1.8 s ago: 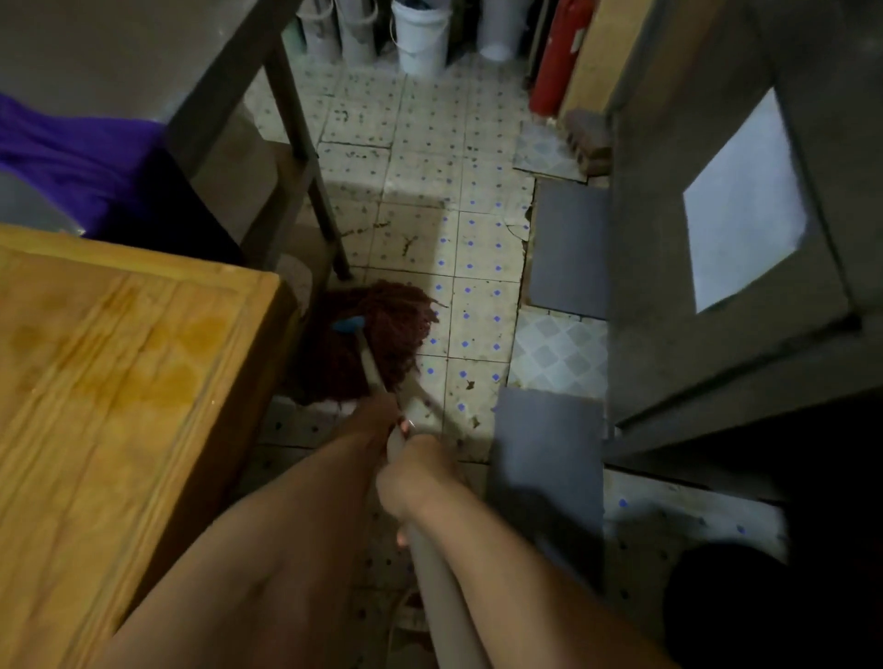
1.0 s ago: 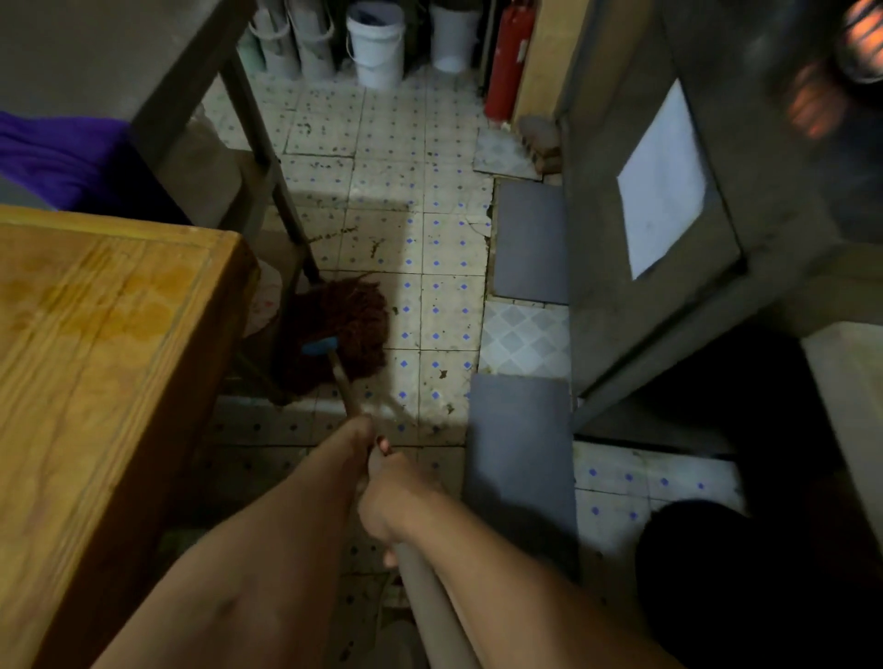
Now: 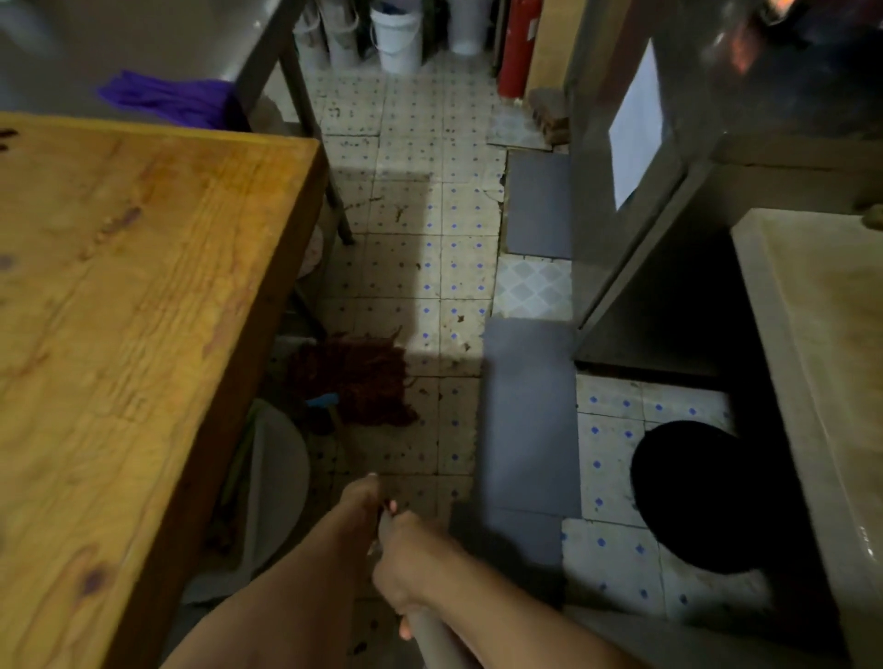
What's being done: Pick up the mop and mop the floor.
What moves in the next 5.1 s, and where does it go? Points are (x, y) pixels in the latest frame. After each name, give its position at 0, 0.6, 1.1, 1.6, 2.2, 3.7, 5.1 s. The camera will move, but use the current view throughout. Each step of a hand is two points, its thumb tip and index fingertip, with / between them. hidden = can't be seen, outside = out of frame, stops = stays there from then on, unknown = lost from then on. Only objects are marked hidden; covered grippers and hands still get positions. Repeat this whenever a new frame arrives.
dark red string mop with long handle: (333, 411) (379, 423) (516, 477) (512, 430) (635, 507) (581, 209) (574, 256)
left hand: (378, 477)/(384, 486) (411, 482)/(428, 516) (556, 584)/(564, 596) (531, 495)/(542, 512) (641, 587)/(659, 625) (583, 274)/(590, 273) (578, 319)/(583, 325)
right hand: (384, 575)/(385, 522) (428, 598)/(419, 567) outside/(571, 647) (548, 590)/(546, 553) outside (582, 272)/(584, 272) (588, 330)/(580, 336)

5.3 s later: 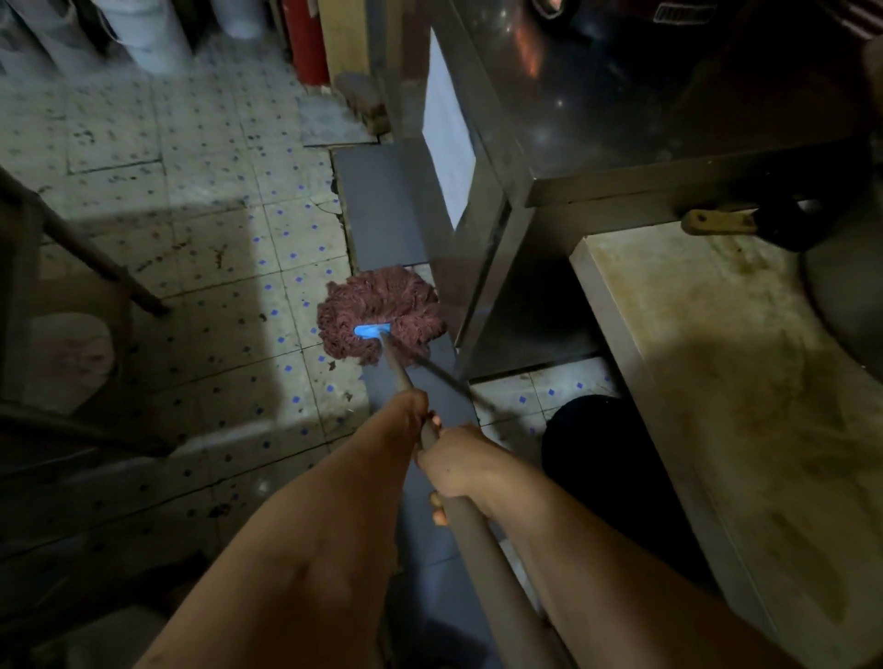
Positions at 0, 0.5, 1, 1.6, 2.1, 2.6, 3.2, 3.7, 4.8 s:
dark red string mop with long handle: (385, 342) (256, 407) (395, 347) (339, 352) (184, 358) (221, 273) (259, 219) (144, 233) (292, 127)
left hand: (421, 405)/(430, 407) (310, 458)/(323, 465) (434, 399)/(445, 409) (385, 418)/(392, 424) (250, 416)/(254, 417) (276, 333)/(289, 337) (313, 274)/(316, 277) (204, 288)/(209, 285) (342, 183)/(347, 181)
right hand: (428, 460)/(428, 456) (308, 523)/(310, 531) (446, 458)/(444, 447) (376, 474)/(381, 471) (236, 467)/(244, 461) (270, 350)/(278, 347) (290, 308)/(301, 297) (183, 303)/(201, 298) (336, 188)/(337, 187)

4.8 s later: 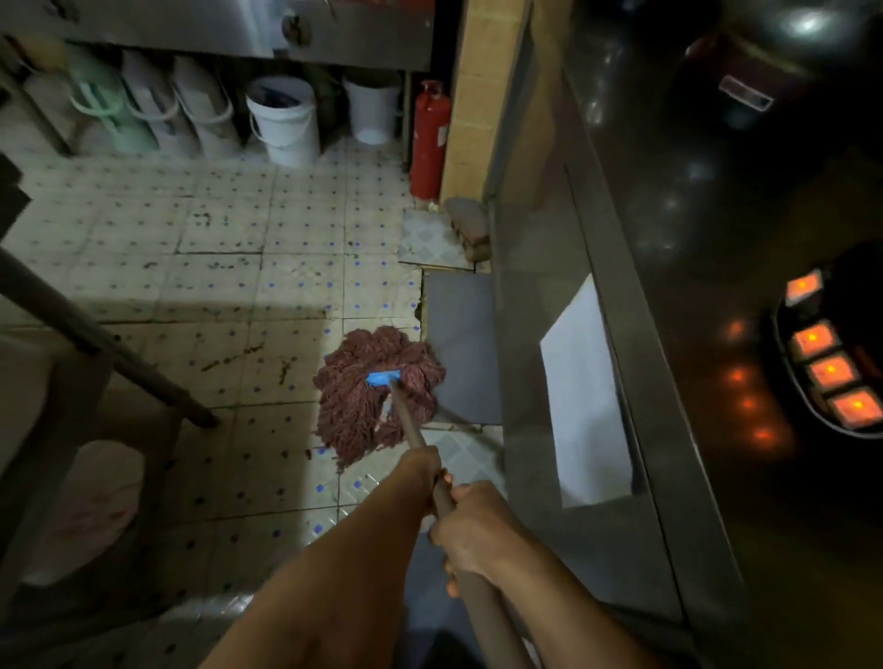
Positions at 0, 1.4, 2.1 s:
dark red string mop with long handle: (395, 390) (420, 368) (520, 410)
left hand: (436, 453)/(445, 465) (451, 437)/(460, 450) (529, 479)/(540, 501)
right hand: (433, 528)/(432, 504) (454, 497)/(451, 488) (532, 549)/(527, 544)

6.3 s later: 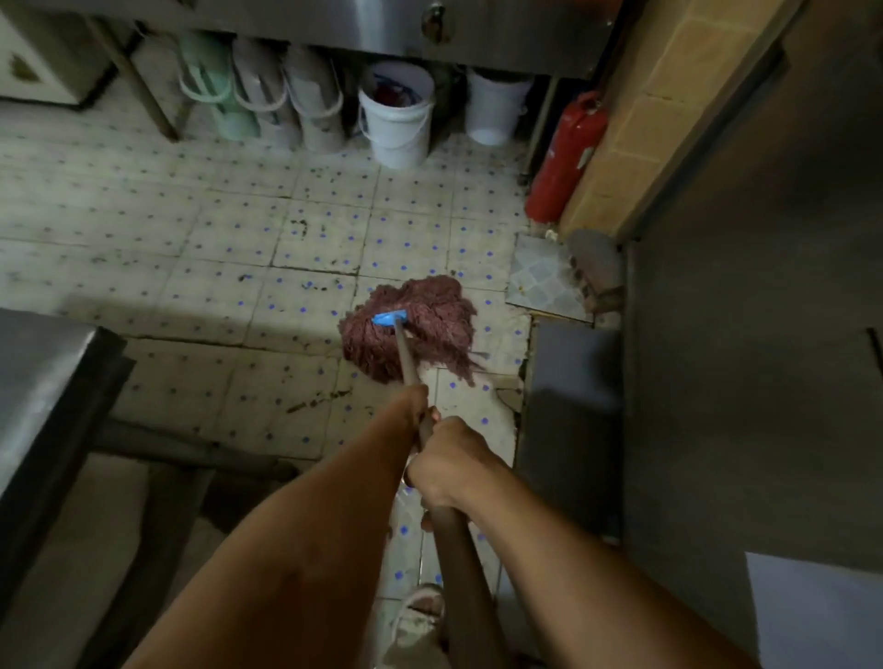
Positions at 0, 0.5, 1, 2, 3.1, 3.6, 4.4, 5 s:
dark red string mop with long handle: hidden (313, 354) (536, 317) (660, 269) (646, 217) (640, 290) (366, 194) (486, 177)

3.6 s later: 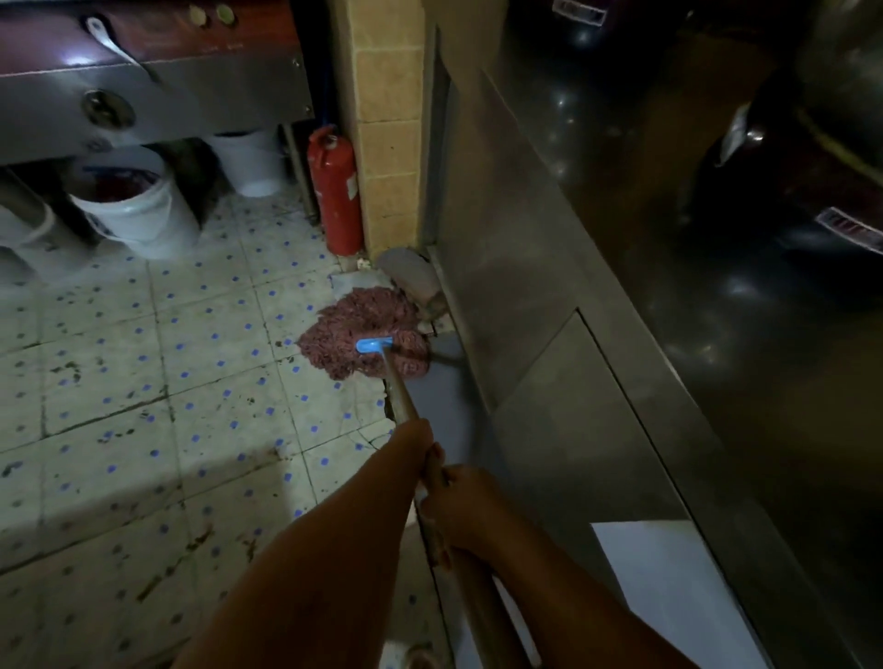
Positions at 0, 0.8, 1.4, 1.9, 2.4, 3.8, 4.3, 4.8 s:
dark red string mop with long handle: (386, 357) (26, 382) (187, 297) (242, 243) (266, 171) (2, 261) (261, 222) (86, 266)
left hand: (427, 424)/(433, 436) (107, 430)/(124, 442) (262, 358)/(269, 368) (302, 303)/(307, 315) (309, 217)/(315, 235) (97, 319)/(100, 325) (322, 286)/(334, 300) (156, 317)/(174, 331)
right hand: (421, 491)/(420, 493) (52, 489)/(67, 482) (225, 403)/(229, 396) (268, 328)/(269, 333) (294, 222)/(298, 228) (43, 332)/(65, 334) (293, 300)/(297, 308) (100, 351)/(116, 356)

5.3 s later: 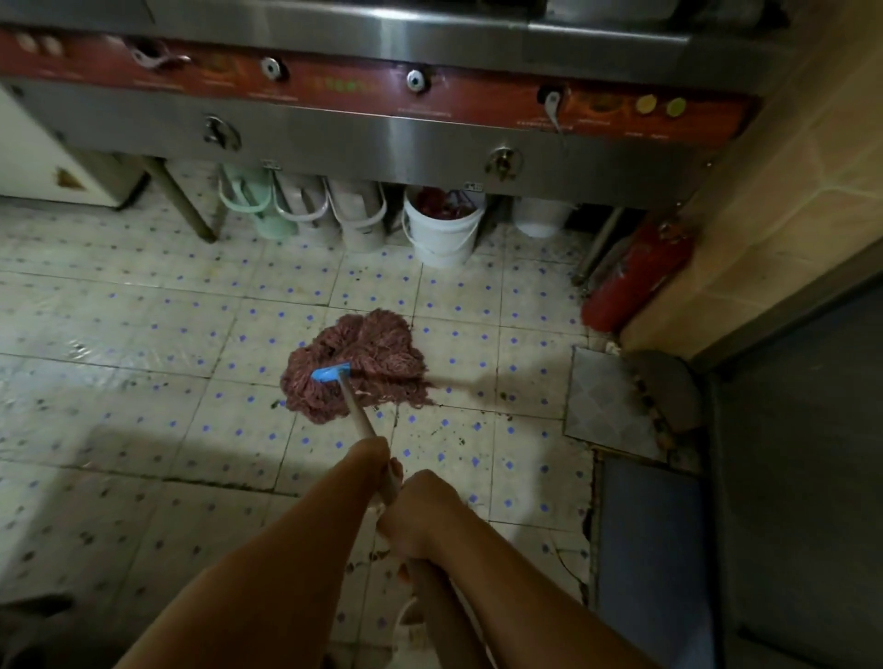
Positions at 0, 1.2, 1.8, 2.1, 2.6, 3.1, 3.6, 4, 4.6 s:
dark red string mop with long handle: (344, 383) (617, 265) (419, 253) (273, 249) (248, 240) (397, 223) (321, 193) (191, 174) (179, 165)
left hand: (383, 444)/(391, 459) (644, 324)/(645, 324) (463, 300)/(462, 311) (334, 297)/(334, 306) (308, 285)/(308, 293) (455, 270)/(455, 278) (379, 242)/(378, 241) (254, 218)/(256, 225) (232, 211)/(229, 212)
right hand: (383, 507)/(391, 498) (660, 350)/(664, 357) (461, 336)/(460, 337) (319, 323)/(319, 325) (300, 301)/(302, 306) (465, 292)/(462, 297) (383, 250)/(383, 251) (246, 217)/(251, 223) (221, 213)/(230, 222)

